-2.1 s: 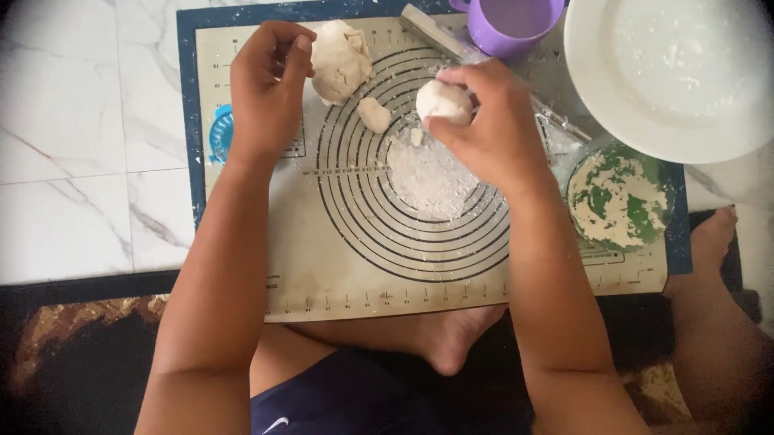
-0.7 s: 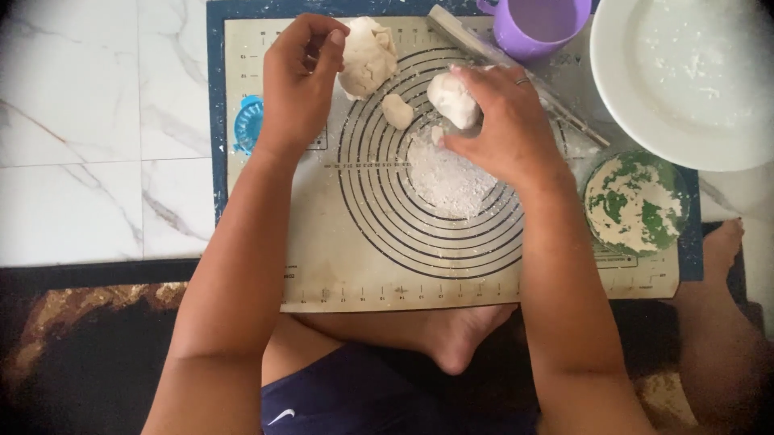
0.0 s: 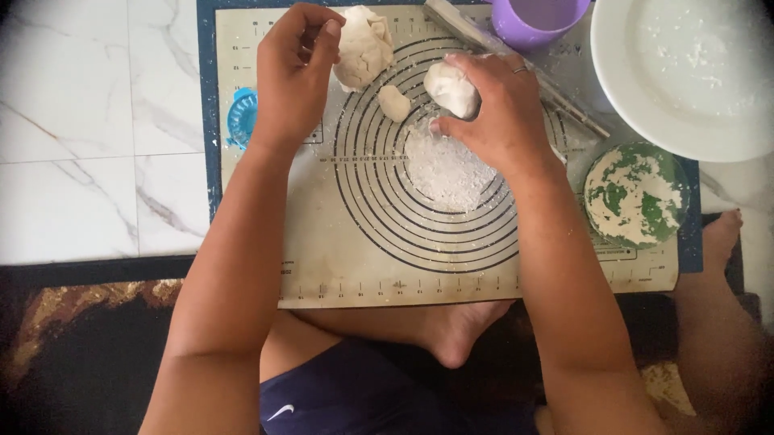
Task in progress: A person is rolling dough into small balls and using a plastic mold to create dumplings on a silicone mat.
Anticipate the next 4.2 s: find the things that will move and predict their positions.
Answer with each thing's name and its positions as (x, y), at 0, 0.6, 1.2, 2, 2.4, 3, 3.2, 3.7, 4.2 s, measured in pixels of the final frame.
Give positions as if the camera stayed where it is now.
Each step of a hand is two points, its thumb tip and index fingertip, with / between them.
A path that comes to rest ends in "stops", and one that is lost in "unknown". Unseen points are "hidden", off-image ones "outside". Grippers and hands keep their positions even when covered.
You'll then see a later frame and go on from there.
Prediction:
right hand: (441, 128)/(448, 59) (444, 117)/(450, 54) (457, 82)/(454, 62) (442, 132)/(447, 49) (438, 122)/(445, 50) (434, 112)/(442, 41) (428, 135)/(427, 61) (404, 133)/(410, 61) (464, 66)/(474, 21)

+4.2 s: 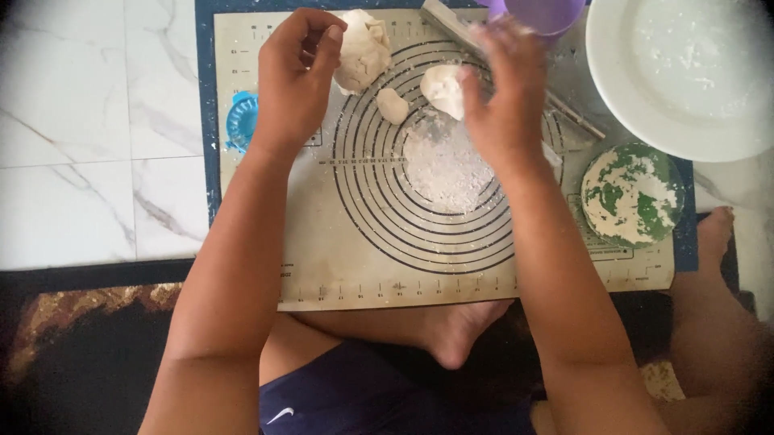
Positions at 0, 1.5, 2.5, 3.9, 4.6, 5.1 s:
smooth white dough ball: (445, 91) (433, 97) (476, 70) (471, 85) (475, 78) (454, 49)
left hand: (336, 37)/(343, 32) (335, 39)/(342, 35) (334, 41)/(339, 36) (367, 69)/(371, 66) stops
right hand: (463, 69)/(473, 25) (416, 100)/(430, 84) (488, 0)/(480, 38) (483, 29)/(474, 25) (512, 21)/(473, 17) (476, 28)/(464, 4)

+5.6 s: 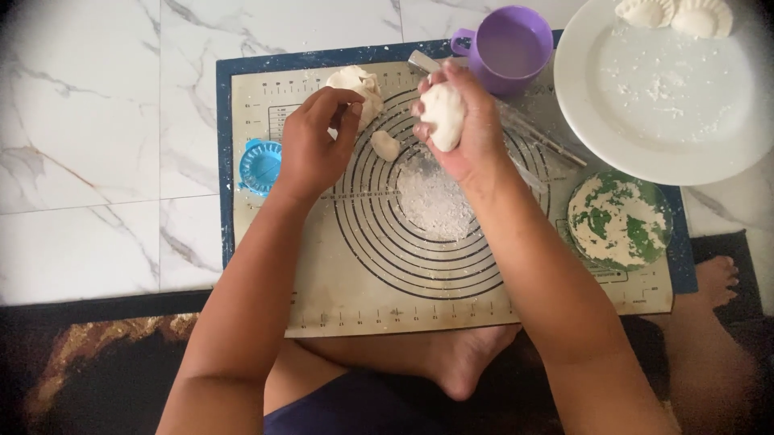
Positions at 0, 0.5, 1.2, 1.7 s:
smooth white dough ball: (444, 116) (446, 89) (461, 113) (446, 101)
left hand: (356, 109)/(358, 105) (348, 103)/(351, 99) stops
right hand: (446, 70)/(438, 80) (478, 55)/(446, 47) (469, 64)/(460, 87) (469, 60)/(446, 64)

